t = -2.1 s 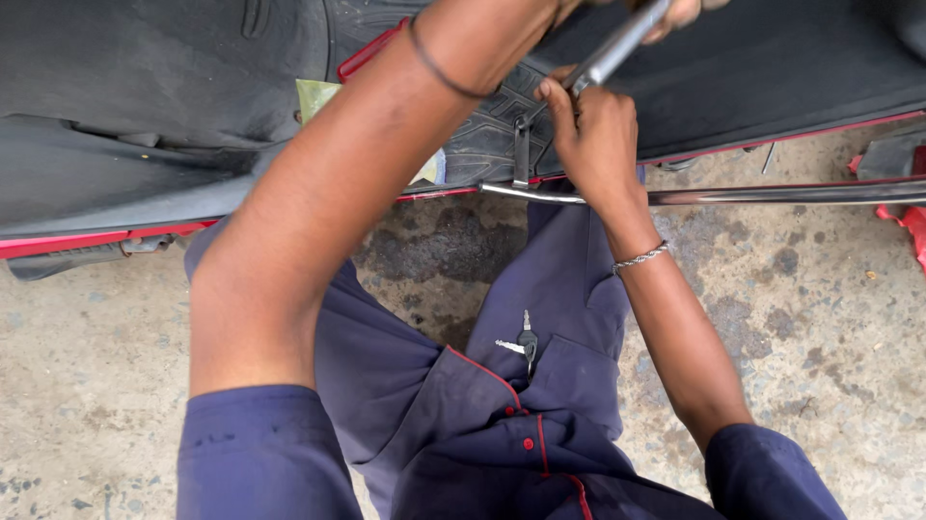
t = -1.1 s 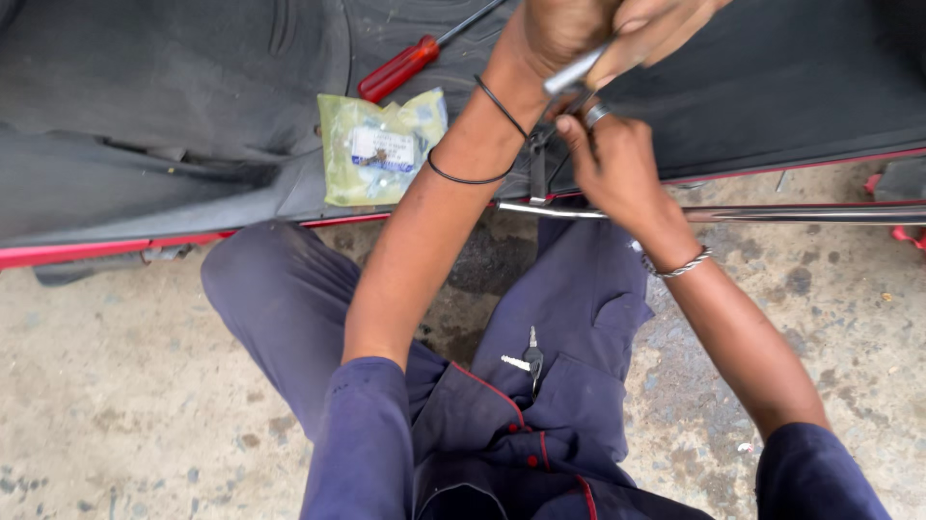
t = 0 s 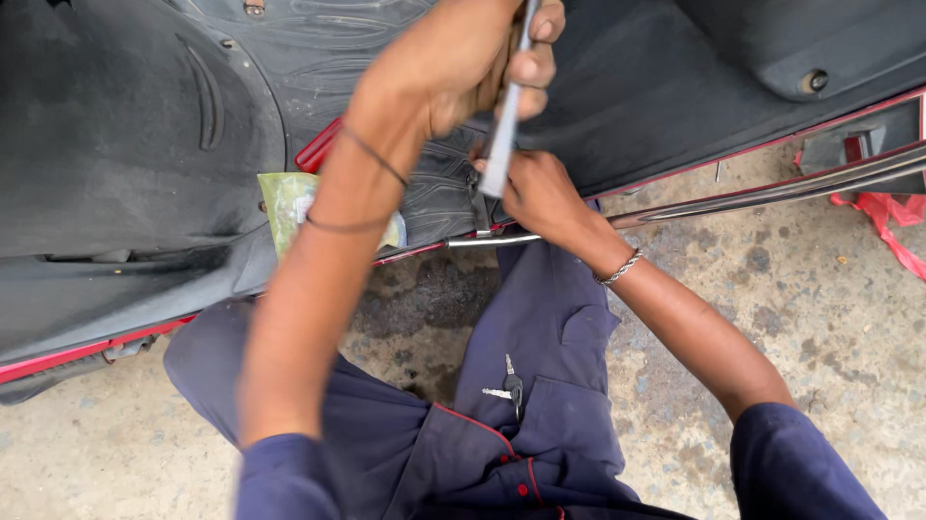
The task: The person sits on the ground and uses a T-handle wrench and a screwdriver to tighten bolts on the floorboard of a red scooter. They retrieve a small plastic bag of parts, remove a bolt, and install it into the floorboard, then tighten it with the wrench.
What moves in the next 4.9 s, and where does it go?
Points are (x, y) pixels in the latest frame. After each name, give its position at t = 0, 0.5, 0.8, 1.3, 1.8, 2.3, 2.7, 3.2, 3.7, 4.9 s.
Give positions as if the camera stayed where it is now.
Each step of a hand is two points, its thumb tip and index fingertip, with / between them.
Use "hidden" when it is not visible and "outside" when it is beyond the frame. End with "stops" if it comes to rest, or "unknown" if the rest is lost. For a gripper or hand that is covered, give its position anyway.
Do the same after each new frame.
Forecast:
steel T-handle wrench: (505, 123) (492, 143) (493, 116) (514, 121) (527, 125) (510, 66) (502, 65) (522, 56) (538, 65) (528, 81)
left hand: outside/(530, 37) (556, 71)/(558, 6) (607, 16)/outside (495, 72)/(499, 132) (526, 168)/(556, 105) (427, 42)/(507, 46) (403, 28)/(461, 26) outside outside (459, 14)/(503, 27)
right hand: (482, 168)/(500, 170) (495, 172)/(497, 165) (494, 182)/(495, 171) (486, 166)/(502, 171) (501, 182)/(506, 175) (494, 184)/(503, 172) (490, 184)/(498, 173) (494, 172)/(500, 164) outside outside

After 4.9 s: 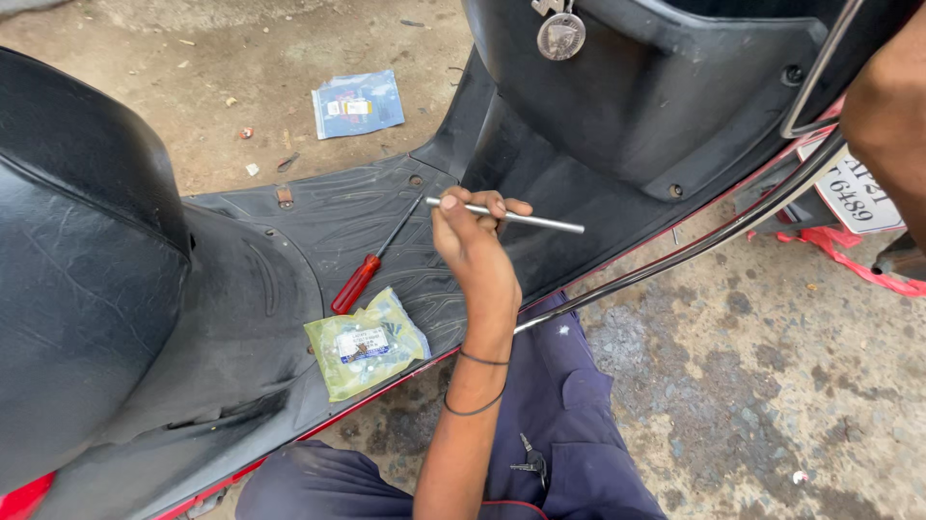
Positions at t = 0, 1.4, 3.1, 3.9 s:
steel T-handle wrench: (499, 224) (501, 236) hidden (427, 225)
left hand: (444, 195)/(474, 195) (483, 169)/(515, 188) (341, 288)/(346, 279) (375, 275)/(349, 264)
right hand: (831, 30)/(835, 26) (518, 276)/(488, 200) (524, 193)/(543, 204) (490, 265)/(465, 253)

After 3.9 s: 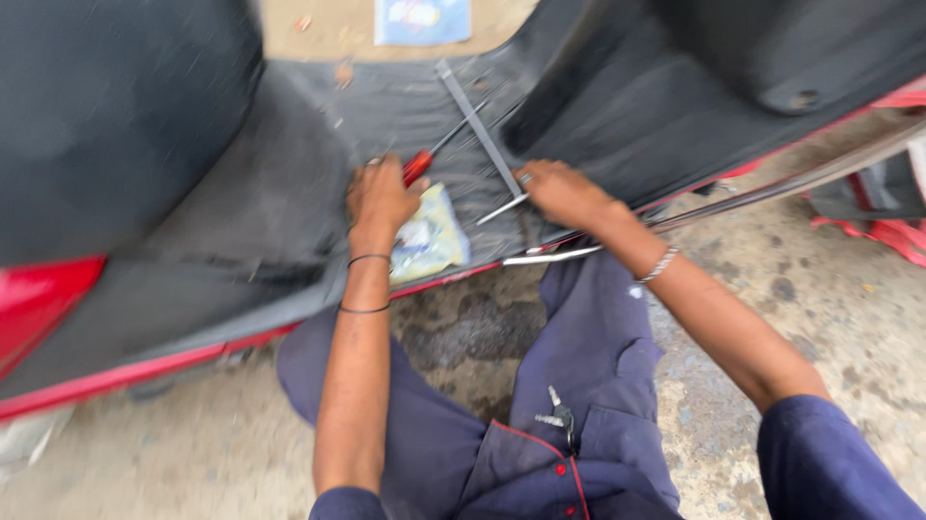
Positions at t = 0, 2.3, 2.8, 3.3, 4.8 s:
steel T-handle wrench: (485, 137) (614, 119) stops
red-handled screwdriver: (428, 156) (425, 154) (409, 127) hidden hidden
left hand: (421, 182)/(396, 166) (414, 189)/(398, 182) (399, 167)/(383, 163) (219, 108)/(213, 66) outside
right hand: (541, 194)/(517, 176) outside unknown

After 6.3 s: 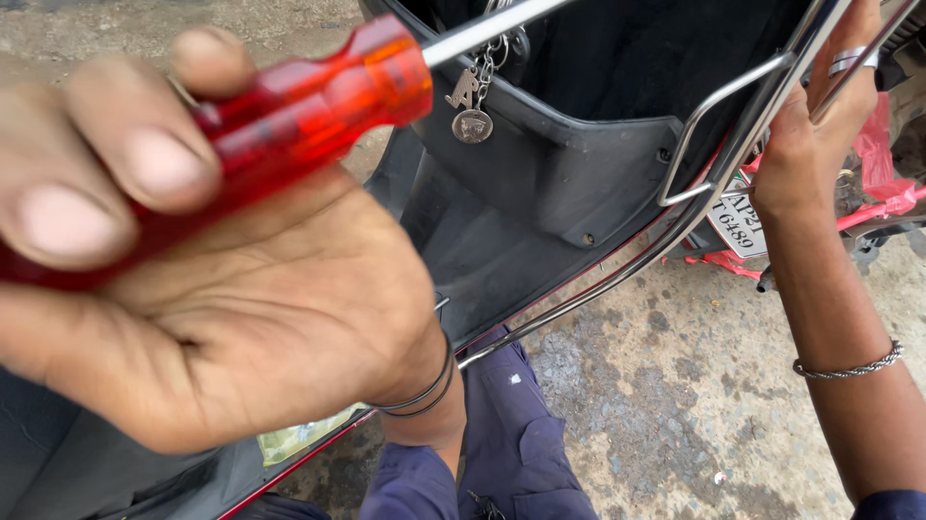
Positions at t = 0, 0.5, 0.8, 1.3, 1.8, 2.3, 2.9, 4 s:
red-handled screwdriver: (391, 72) (415, 120) (434, 116) (398, 92) (419, 108) (427, 122) stops
left hand: outside/(152, 282) (171, 184)/(201, 194) (128, 290)/(202, 275) outside/(140, 251) (29, 307)/(164, 255) (108, 331)/(184, 288) (62, 336)/(184, 253) (90, 393)/(218, 326)
right hand: (776, 72)/outside (781, 62)/outside (786, 63)/outside (786, 58)/outside (783, 73)/outside (772, 70)/outside (770, 72)/outside (765, 83)/(800, 20)

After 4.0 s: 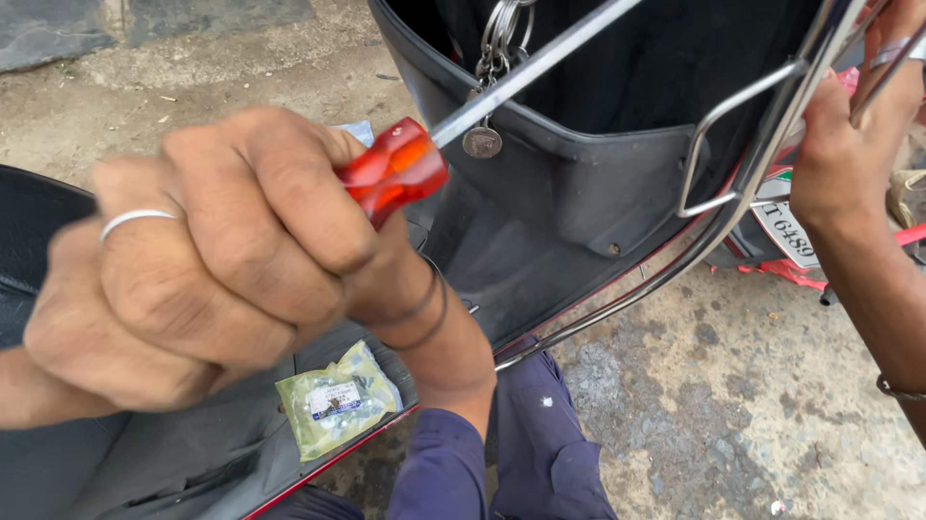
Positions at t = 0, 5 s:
red-handled screwdriver: (434, 140) (370, 327)
left hand: (133, 387)/(241, 332) outside
right hand: (808, 83)/(846, 15) (736, 179)/(816, 114)

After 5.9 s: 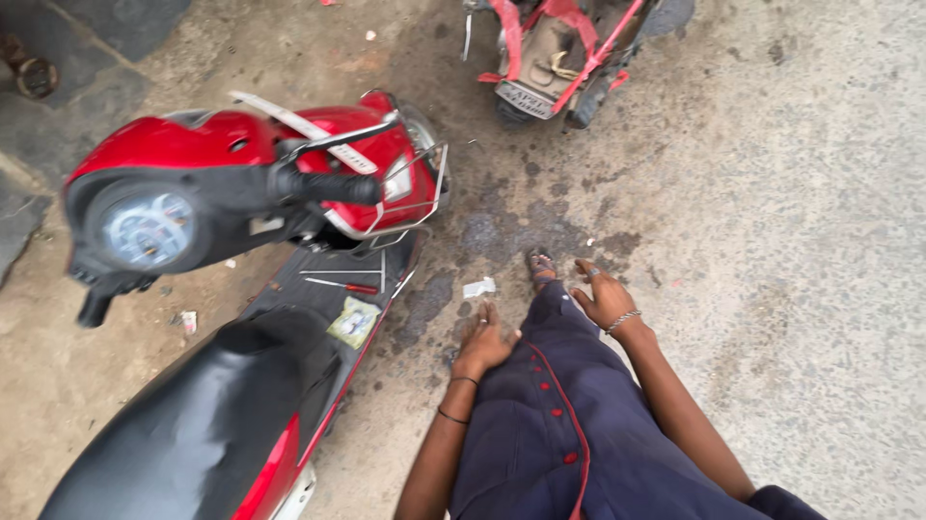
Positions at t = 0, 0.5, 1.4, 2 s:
left hand: (523, 327)/(488, 292) (552, 205)/(506, 179) (415, 26)/(389, 41) outside
right hand: (565, 285)/(572, 253) (620, 187)/(640, 125) (488, 7)/outside outside

